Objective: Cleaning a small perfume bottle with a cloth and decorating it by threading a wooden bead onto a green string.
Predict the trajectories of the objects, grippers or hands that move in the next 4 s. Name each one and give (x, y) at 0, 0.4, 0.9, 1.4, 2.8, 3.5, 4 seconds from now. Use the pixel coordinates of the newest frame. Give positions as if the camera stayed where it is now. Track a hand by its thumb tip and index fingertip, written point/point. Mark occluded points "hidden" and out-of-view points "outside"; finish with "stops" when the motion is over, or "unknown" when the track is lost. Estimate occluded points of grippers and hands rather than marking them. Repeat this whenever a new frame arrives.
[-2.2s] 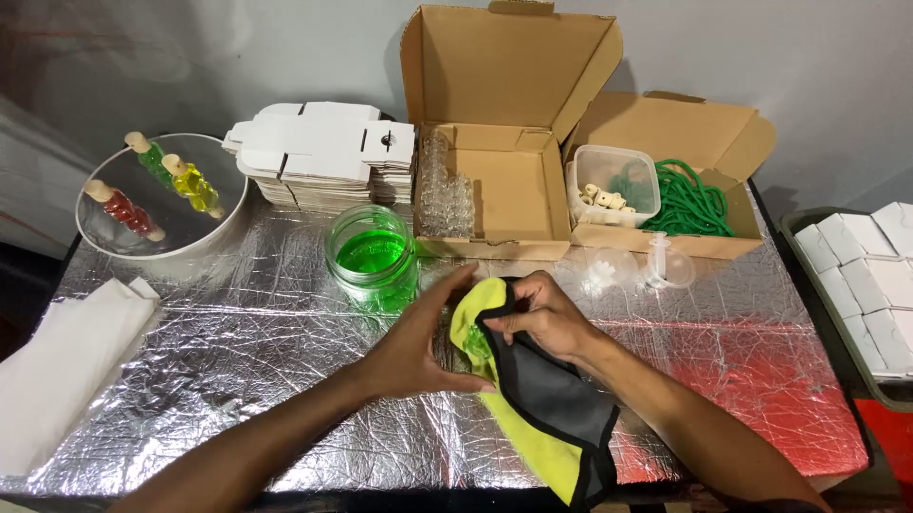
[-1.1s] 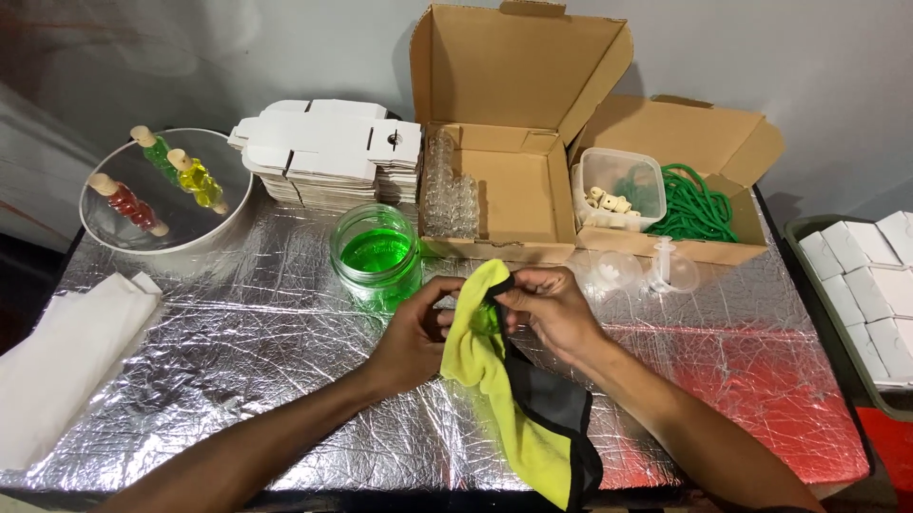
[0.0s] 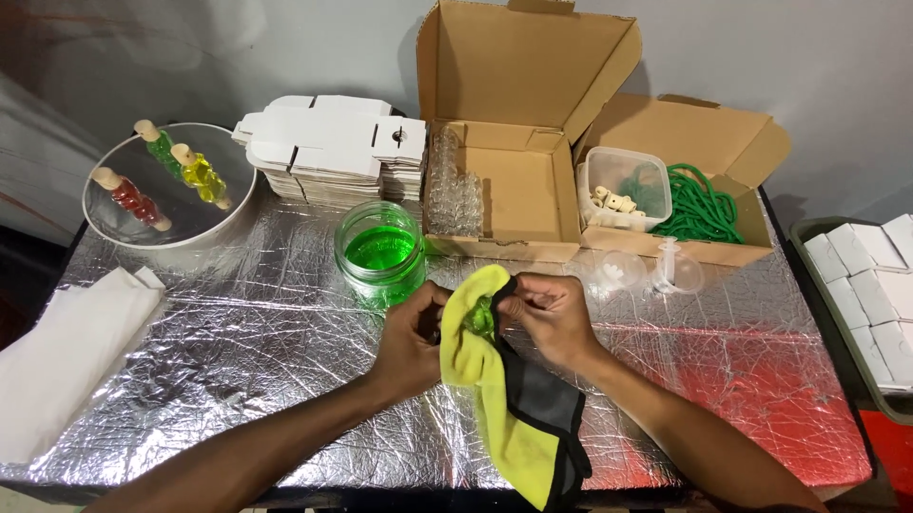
yellow and grey cloth: (514, 388) (515, 385) (516, 386) (521, 376) (527, 402) (522, 409) (529, 417)
small green perfume bottle: (481, 318) (487, 325) (496, 323) (504, 296) (474, 325) (480, 305) (487, 302)
left hand: (482, 336)/(462, 323) (471, 333)/(449, 334) (478, 329)/(453, 329) (437, 316)/(450, 285) (467, 304)/(483, 285) (453, 299)/(452, 266) (468, 306)/(459, 266)
right hand: (497, 302)/(496, 305) (492, 304)/(498, 311) (507, 294)/(509, 303) (534, 274)/(534, 286) (497, 318)/(501, 328) (501, 325)/(503, 316) (482, 327)/(499, 265)

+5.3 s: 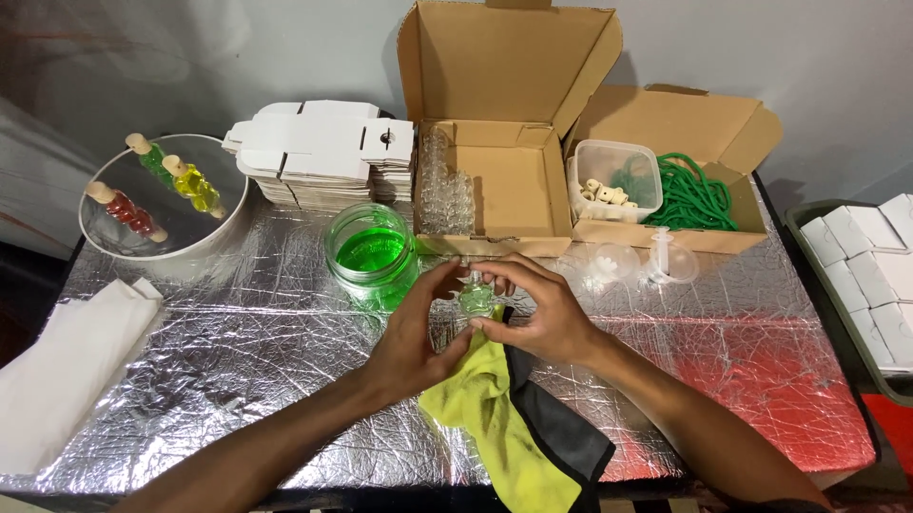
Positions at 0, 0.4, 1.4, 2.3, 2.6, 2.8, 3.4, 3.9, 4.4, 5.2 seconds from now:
yellow and grey cloth: (516, 416) (516, 416) (515, 414) (509, 409) (507, 411) (509, 411) (512, 411) (511, 411) (503, 397) (503, 392)
small green perfume bottle: (476, 299) (477, 302) (454, 297) (450, 319) (450, 321) (451, 323) (451, 326) (455, 324) (458, 321) (448, 313)
left hand: (467, 330)/(457, 259) (469, 323)/(447, 256) (456, 309)/(426, 259) (467, 325)/(434, 269) (469, 334)/(430, 274) (470, 334)/(430, 276) (469, 340)/(433, 273) (465, 336)/(431, 274) (466, 335)/(434, 276) (456, 334)/(433, 284)
right hand: (476, 320)/(473, 265) (479, 333)/(477, 273) (482, 328)/(492, 312) (472, 322)/(459, 289) (479, 337)/(454, 310) (491, 344)/(458, 322) (482, 332)/(457, 297) (476, 352)/(452, 318) (487, 289)/(467, 248) (489, 331)/(458, 318)

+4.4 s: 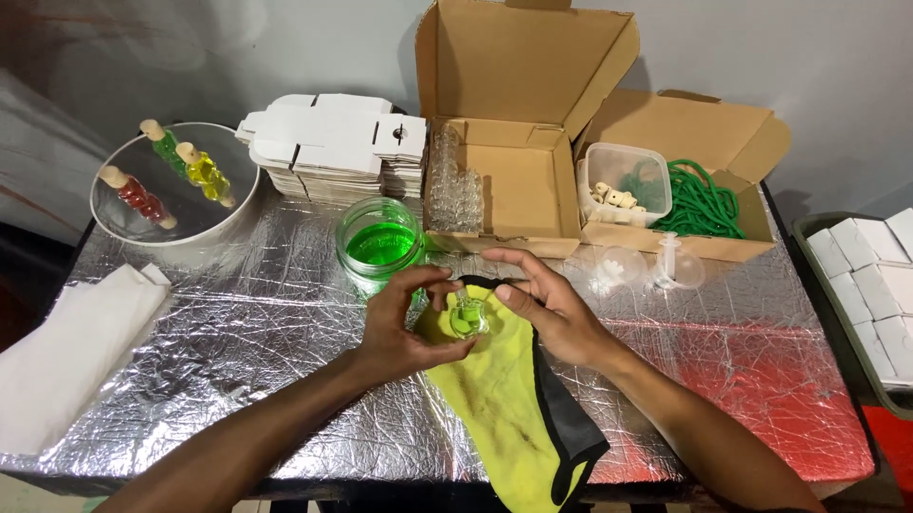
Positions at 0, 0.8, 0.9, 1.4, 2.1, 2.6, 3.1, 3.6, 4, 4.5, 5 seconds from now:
small green perfume bottle: (468, 316) (458, 309) (465, 319) (457, 309) (460, 309) (471, 327) (469, 312) (472, 304) (457, 297) (458, 314) (463, 314)
left hand: (475, 330)/(446, 270) (464, 330)/(444, 278) (470, 337)/(457, 292) (473, 332)/(444, 268) (475, 328)/(441, 270) (481, 347)/(454, 287) (481, 329)/(445, 265) (481, 324)/(451, 255) (469, 320)/(447, 243) (477, 331)/(461, 249) (471, 338)/(453, 249)
right hand: (498, 285)/(479, 244) (498, 328)/(467, 314) (500, 329)/(468, 320) (510, 326)/(475, 317) (507, 312)/(464, 300) (486, 312)/(444, 304) (519, 289)/(491, 285) (538, 277)/(523, 292) (499, 338)/(469, 330) (508, 316)/(478, 305) (496, 331)/(468, 342)

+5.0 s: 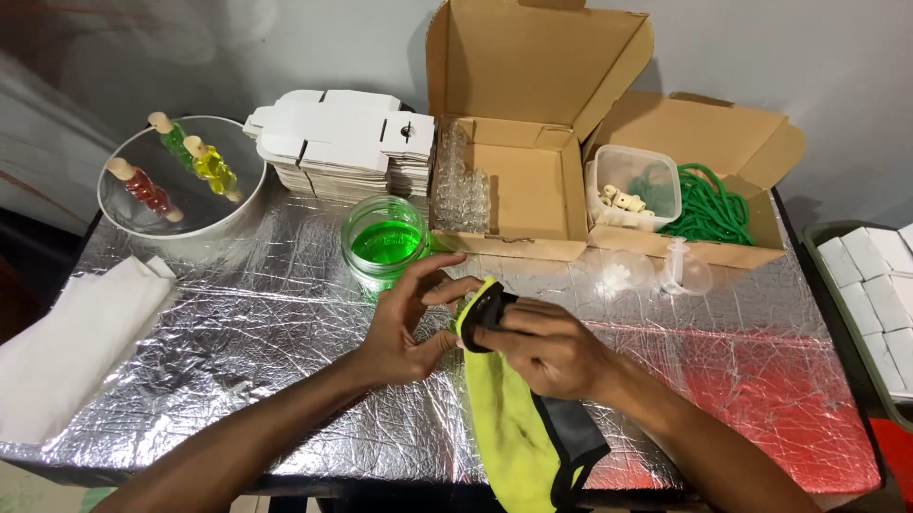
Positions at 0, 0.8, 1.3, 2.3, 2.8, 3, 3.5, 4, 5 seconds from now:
yellow and grey cloth: (525, 405) (520, 399) (522, 402) (522, 413) (523, 409) (524, 410) (541, 396) (556, 390) (667, 328)
small green perfume bottle: (470, 315) (479, 316) (477, 314) (473, 333) (471, 342) (471, 337) (470, 323) (474, 309) (489, 302)
left hand: (477, 339)/(462, 248) (484, 340)/(456, 250) (485, 332)/(453, 249) (480, 345)/(458, 257) (480, 363)/(455, 248) (481, 368)/(456, 245) (475, 344)/(443, 246) (474, 325)/(454, 259) (484, 333)/(485, 274)
right hand: (503, 332)/(473, 343) (511, 329)/(489, 309) (515, 309)/(503, 289) (495, 358)/(462, 346) (506, 341)/(473, 323) (509, 343)/(474, 326) (554, 321)/(539, 331) (564, 352)/(521, 323) (507, 301)/(502, 289)

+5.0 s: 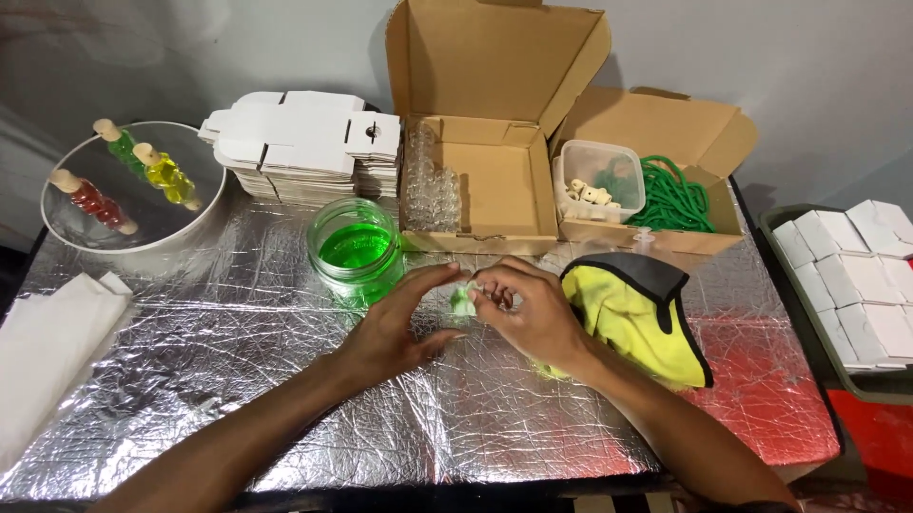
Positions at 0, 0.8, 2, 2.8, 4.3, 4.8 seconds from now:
yellow and grey cloth: (635, 316) (603, 317) (655, 329) (794, 348) (699, 386) (699, 386)
small green perfume bottle: (462, 301) (468, 279) stops
left hand: (457, 333)/(455, 273) (470, 358)/(441, 370) (471, 375)/(456, 371) (467, 371)/(457, 368) (463, 370)/(450, 369) (461, 372)/(448, 369)
right hand: (480, 299)/(474, 287) (557, 367)/(521, 284) (677, 331)/(696, 270) (874, 354)/(860, 329) (668, 282)/(659, 270) (665, 279)/(658, 265)

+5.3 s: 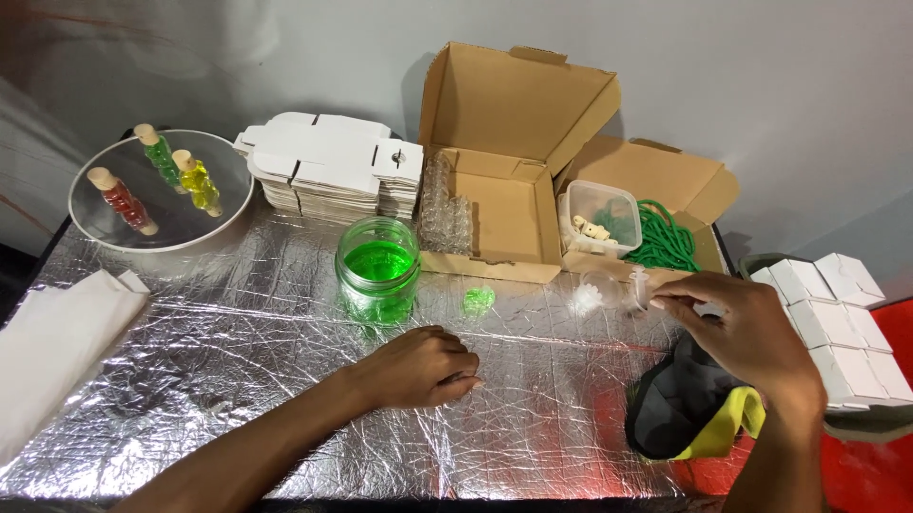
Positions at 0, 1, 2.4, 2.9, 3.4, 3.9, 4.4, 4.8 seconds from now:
wooden bead cap: hidden hidden (595, 203) (498, 291) (475, 325) (477, 355) stops
left hand: (480, 385)/(464, 383) (482, 386)/(469, 385) (475, 384)/(467, 384) (479, 349)/(469, 286) (477, 339)/(487, 313) (484, 370)/(484, 353) (487, 376)/(486, 358) (490, 379)/(489, 358)
right hand: (662, 306)/(653, 296) (593, 229)/(580, 223) (585, 222)/(587, 197) (498, 286)/(480, 287) (550, 256)/(540, 263) (592, 225)/(590, 216) (589, 212)/(587, 207) (591, 214)/(585, 213)

